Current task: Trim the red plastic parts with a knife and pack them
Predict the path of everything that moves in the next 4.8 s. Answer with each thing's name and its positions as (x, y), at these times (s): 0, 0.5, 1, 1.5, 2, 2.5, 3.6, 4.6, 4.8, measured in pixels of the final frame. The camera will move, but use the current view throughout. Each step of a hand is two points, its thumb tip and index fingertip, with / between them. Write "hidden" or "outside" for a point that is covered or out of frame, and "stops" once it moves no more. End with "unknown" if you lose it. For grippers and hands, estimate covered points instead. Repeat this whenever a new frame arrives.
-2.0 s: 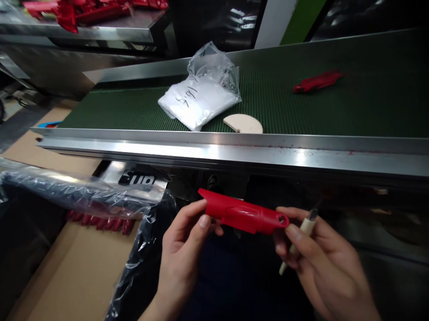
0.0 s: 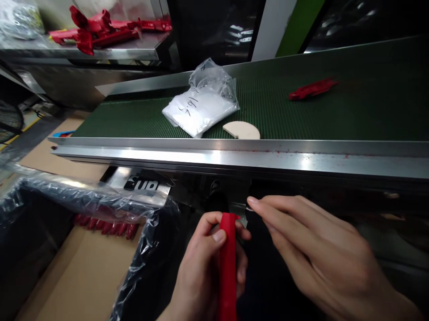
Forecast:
red plastic handle shell: (228, 267) (228, 268) (227, 268) (217, 253) (217, 247) (223, 256) (221, 263) (226, 288) (229, 289)
cream-handled trimming knife: hidden hidden (240, 222) (257, 265) (270, 245) (285, 225) (249, 223) (298, 226) (286, 198)
left hand: (224, 227)/(234, 228) (223, 230)/(237, 234) (219, 227)/(237, 233) (212, 211)/(226, 214) (219, 205)/(229, 208) (258, 244)/(238, 233) (245, 254)/(250, 252) (232, 240)/(257, 256) (229, 241)/(250, 260)
right hand: (277, 231)/(251, 205) (275, 239)/(249, 223) (273, 242)/(249, 228) (260, 275)/(236, 263) unknown

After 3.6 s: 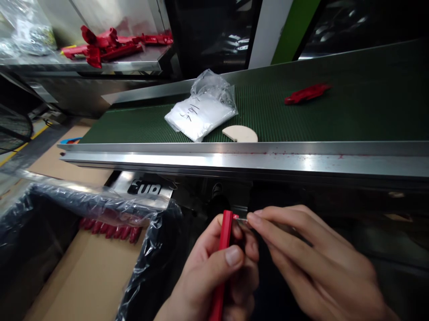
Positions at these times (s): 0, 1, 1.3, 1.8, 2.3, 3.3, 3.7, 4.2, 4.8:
red plastic handle shell: (222, 259) (227, 283) (230, 286) (244, 251) (219, 168) (258, 115) (266, 104) stops
red plastic handle shell: (307, 94) (307, 94) (307, 94) (307, 94) (307, 94) (337, 74) (339, 206) (258, 216) (264, 226)
cream-handled trimming knife: (247, 220) (293, 222) (280, 196) (311, 220) (410, 119) (392, 68) outside (304, 276) (320, 280)
left hand: (242, 247)/(248, 247) (231, 236)/(254, 251) (229, 239)/(248, 255) (272, 245)/(261, 243) (248, 148)/(235, 151) (300, 64)/(294, 72) (371, 191)/(352, 161) (268, 214)/(249, 195) (234, 213)/(236, 216)
right hand: (277, 239)/(248, 223) (284, 238)/(257, 230) (297, 219)/(283, 199) (281, 197)/(280, 214) (354, 119)/(354, 110) (393, 69)/(368, 65) (382, 177)/(419, 135) (263, 256)/(274, 225) (291, 263)/(273, 242)

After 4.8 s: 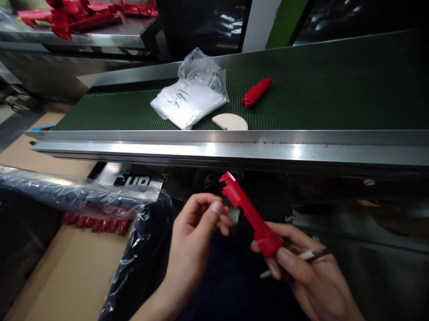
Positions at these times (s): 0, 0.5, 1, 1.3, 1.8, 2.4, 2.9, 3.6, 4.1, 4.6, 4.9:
red plastic handle shell: (249, 214) (247, 211) (237, 213) (223, 232) (223, 253) (223, 257) (216, 244) (212, 244) (218, 253) (217, 261) (215, 262)
cream-handled trimming knife: (298, 260) (305, 262) (296, 270) (298, 268) (241, 200) (239, 201) (273, 234) (252, 215) (271, 208) (264, 187) (242, 211)
left hand: (219, 202)/(223, 205) (211, 199)/(215, 187) (216, 199)/(217, 184) (218, 203)/(222, 192) (220, 215)/(232, 210) (220, 217)/(234, 216) (212, 206)/(222, 205) (237, 222)/(221, 208) (248, 237)/(231, 222) (246, 257)/(238, 237) (229, 238)/(244, 225)
right hand: (273, 247)/(258, 229) (266, 242)/(262, 216) (260, 246)/(260, 225) (256, 262)/(253, 229) (267, 218)/(246, 202) (264, 223)/(245, 206) (260, 250)/(233, 236) (279, 237)/(255, 220) (268, 225)/(245, 208) (284, 208)/(267, 189) (271, 233)/(245, 217)

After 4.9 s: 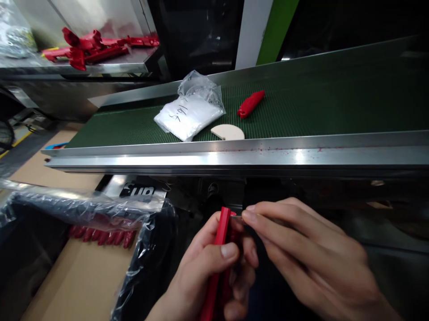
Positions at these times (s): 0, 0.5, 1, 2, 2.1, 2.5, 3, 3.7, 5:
red plastic handle shell: (218, 266) (228, 274) (219, 283) (221, 282) (230, 284) (213, 225) (209, 222) (200, 217) (170, 212)
cream-handled trimming knife: (241, 216) (262, 191) (291, 204) (291, 234) (279, 230) (269, 242) (257, 256) (262, 243) hidden
left hand: (230, 242)/(243, 229) (234, 260)/(255, 245) (221, 244)/(276, 267) (222, 231)/(255, 315) (226, 233)/(269, 304) (199, 198)/(215, 184) (194, 191)/(210, 177) (184, 190)/(200, 177) (164, 195)/(168, 183)
right hand: (270, 237)/(243, 221) (284, 214)/(265, 195) (280, 235)/(249, 228) (248, 232)/(236, 223) (245, 228)/(238, 232) (263, 248)/(245, 226) (258, 274)/(227, 268) (257, 262)/(227, 259) (263, 114)/(255, 116)

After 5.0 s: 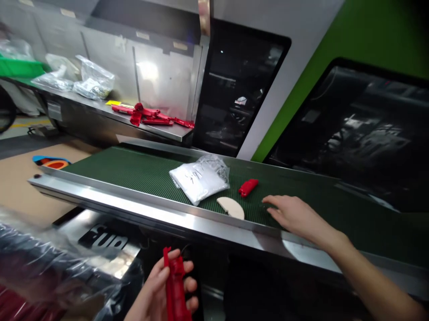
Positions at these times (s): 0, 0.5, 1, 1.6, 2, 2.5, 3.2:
red plastic handle shell: (176, 287) hidden hidden outside (214, 310) (234, 306) (249, 320)
small clear plastic bag: hidden hidden (213, 180) (232, 279) (248, 285) (251, 314) (237, 296)
right hand: (266, 204)/(260, 202) (208, 180)/(212, 179) (219, 179)/(222, 187) (243, 288)/(245, 303) (240, 299)/(241, 309) (243, 319)/(237, 307) outside

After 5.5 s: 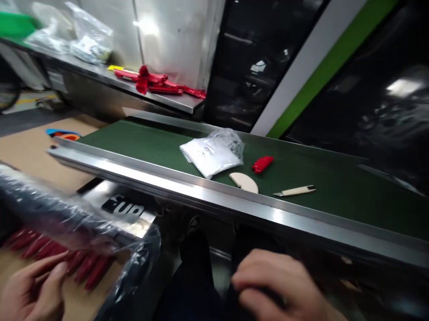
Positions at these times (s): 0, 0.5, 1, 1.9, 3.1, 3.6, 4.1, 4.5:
red plastic handle shell: (263, 164) (263, 164) (261, 163) (277, 209) (212, 258) (208, 254) (204, 250) (225, 259)
small clear plastic bag: hidden hidden hidden hidden hidden hidden (233, 136) (246, 238)

